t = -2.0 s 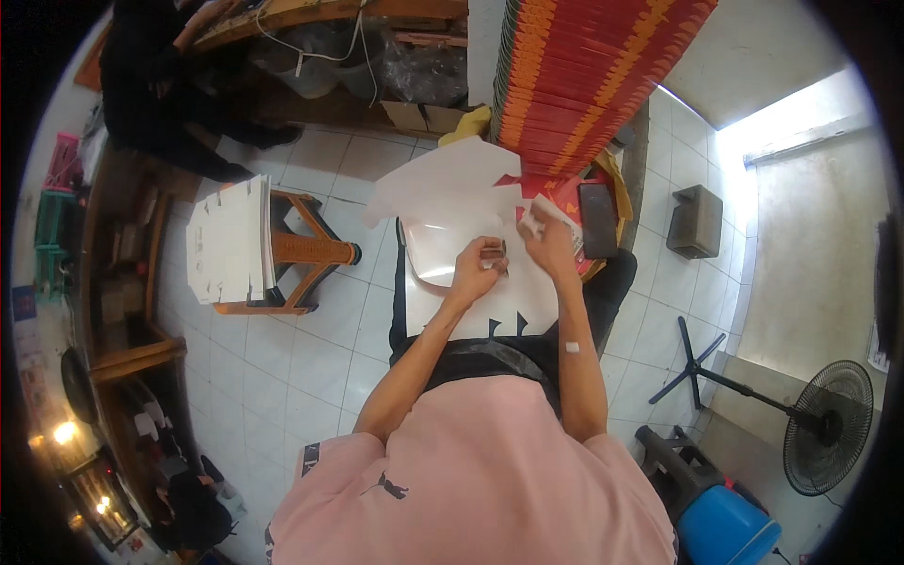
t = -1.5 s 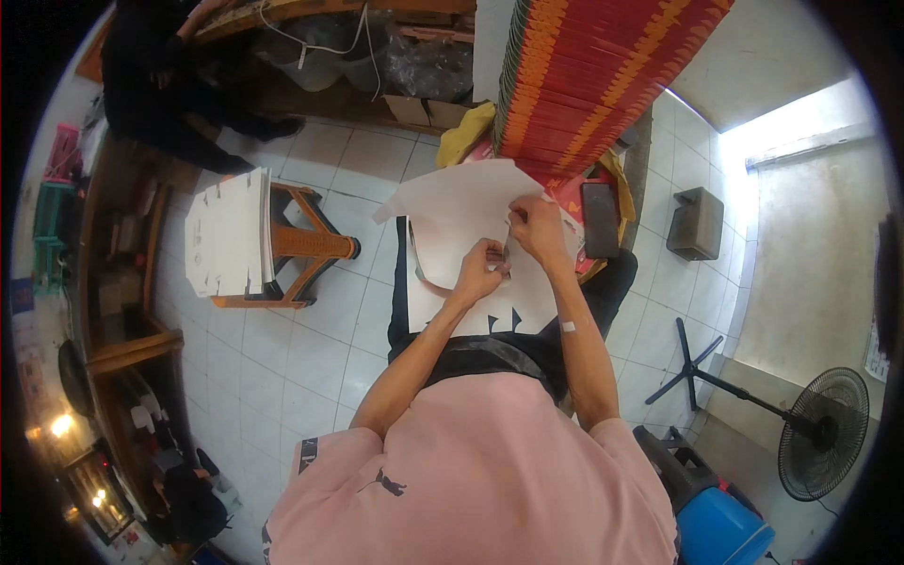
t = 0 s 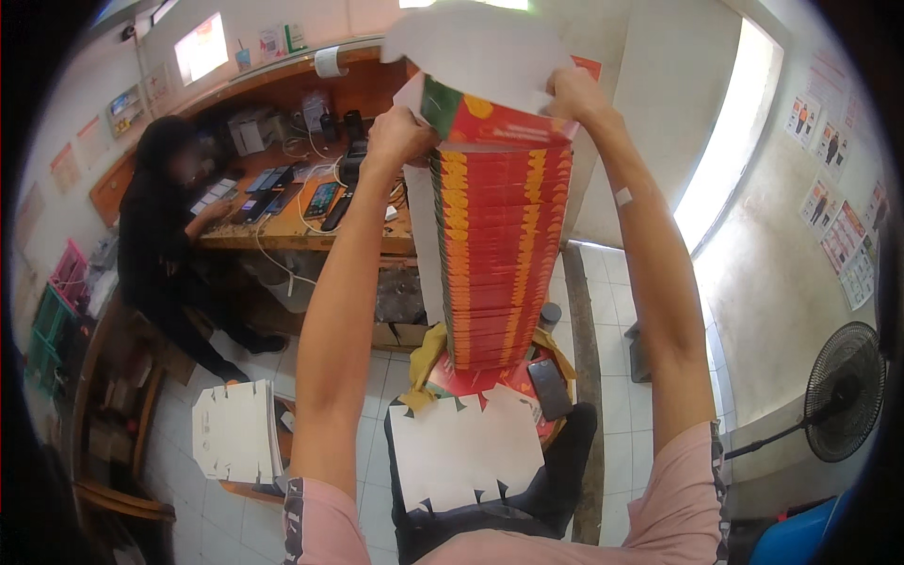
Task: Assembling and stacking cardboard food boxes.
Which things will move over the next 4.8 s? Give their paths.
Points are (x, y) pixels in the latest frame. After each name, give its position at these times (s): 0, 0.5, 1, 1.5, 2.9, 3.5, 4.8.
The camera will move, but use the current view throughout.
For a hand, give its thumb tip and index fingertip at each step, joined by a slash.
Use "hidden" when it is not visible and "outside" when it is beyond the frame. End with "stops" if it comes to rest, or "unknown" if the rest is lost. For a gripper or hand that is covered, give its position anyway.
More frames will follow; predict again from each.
red and green cardboard food box with white inside: (483, 82) (493, 96) (512, 92) (480, 96) (492, 101) (491, 105) hidden
left hand: (437, 134)/(418, 142) (430, 136)/(423, 135) (429, 134)/(425, 136) (435, 158)/(436, 146) (429, 160)/(432, 153) (422, 162)/(428, 150) (458, 494)/(454, 477)
right hand: (541, 106)/(554, 90) (569, 110)/(567, 100) (440, 104)/(442, 92) (453, 145)/(469, 140) (563, 119)/(561, 115) (562, 119)/(562, 108) (477, 428)/(469, 398)

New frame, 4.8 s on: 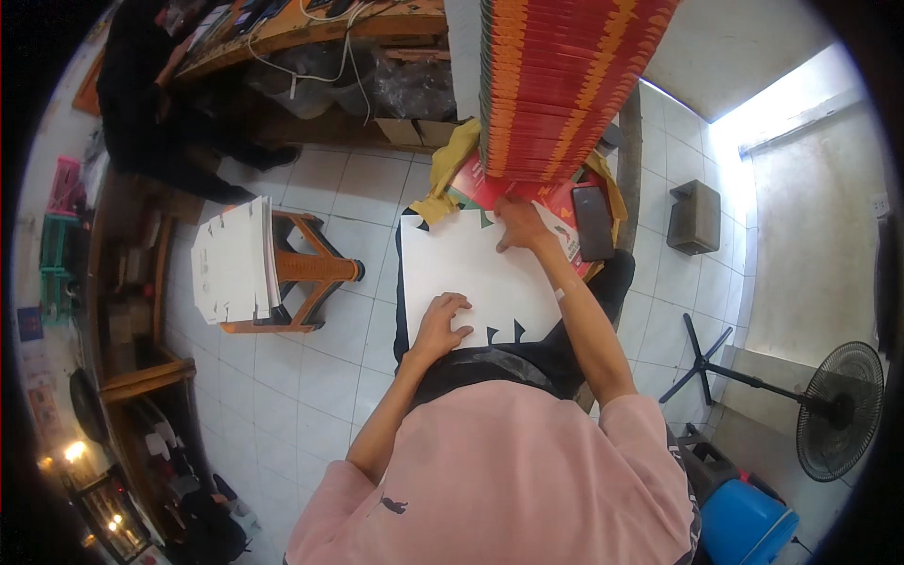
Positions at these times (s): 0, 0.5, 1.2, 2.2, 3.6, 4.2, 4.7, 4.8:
red and green cardboard food box with white inside: (477, 275) (479, 277) (473, 239) (457, 262) (457, 294) (451, 294) (440, 270) (463, 230)
left hand: (470, 328)/(468, 308) (470, 332)/(469, 311) (456, 285)/(452, 239) (500, 254)/(490, 219) (500, 275)/(487, 252) (498, 280)/(496, 260) (468, 282)/(468, 232) (409, 265)/(439, 221)
right hand: (502, 252)/(498, 214) (511, 247)/(503, 216) (534, 300)/(525, 281) (515, 261)/(510, 240) (507, 257)/(497, 234) (451, 252)/(443, 237) (465, 231)/(458, 205) (481, 240)/(478, 210)

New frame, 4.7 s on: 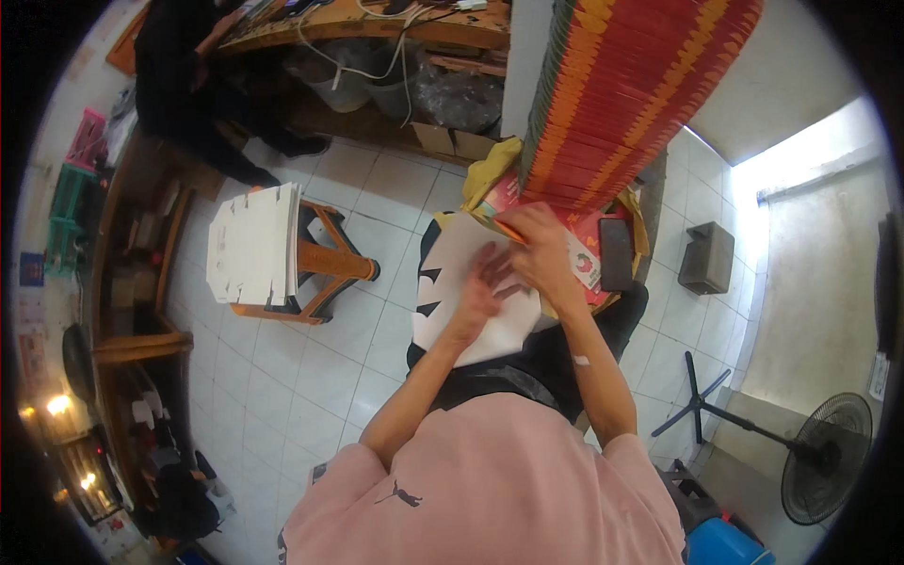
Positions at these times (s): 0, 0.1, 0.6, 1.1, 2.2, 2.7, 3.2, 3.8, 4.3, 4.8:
red and green cardboard food box with white inside: (473, 282) (507, 247) (451, 255) (457, 231) (485, 235) (480, 256) (473, 255) (701, 87) hidden hidden
left hand: (496, 298)/(500, 248) (447, 274)/(477, 234) (498, 261)/(494, 248) (502, 262)/(509, 248) (516, 282)/(512, 262) (516, 279)/(514, 256) (507, 274)/(508, 244) (519, 169)/(532, 154) outside outside
right hand: (499, 248)/(496, 221) (517, 259)/(519, 229) (524, 251)/(526, 244) (514, 282)/(519, 253) (531, 232)/(528, 226) (519, 255)/(524, 248) (507, 256)/(512, 247) (752, 157)/(759, 161) unknown

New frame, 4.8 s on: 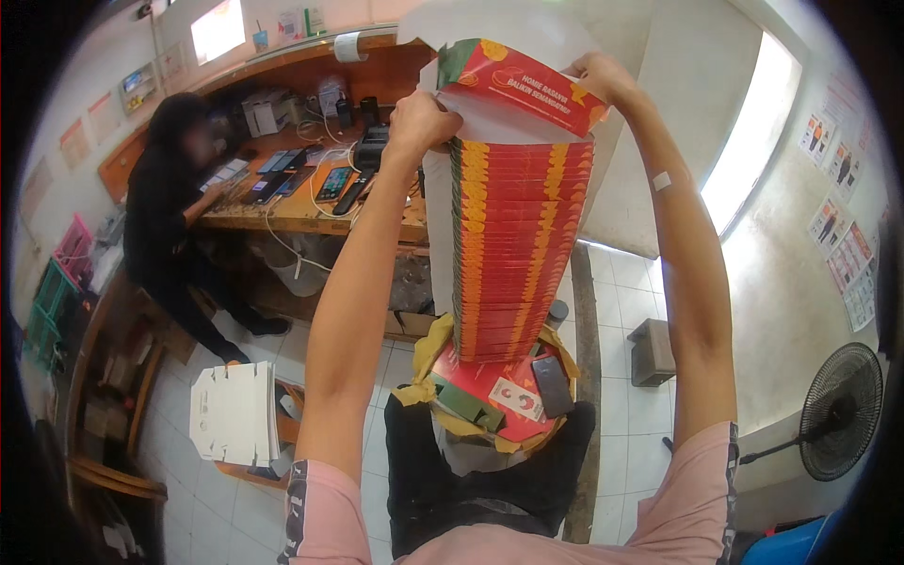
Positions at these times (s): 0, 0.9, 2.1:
red and green cardboard food box with white inside: (516, 71) (530, 82) (516, 90)
left hand: (449, 121)/(441, 121) (451, 117)/(444, 125) (472, 129)/(462, 129)
right hand: (559, 94)/(572, 86) (454, 80)/(465, 75) (590, 113)/(585, 113)

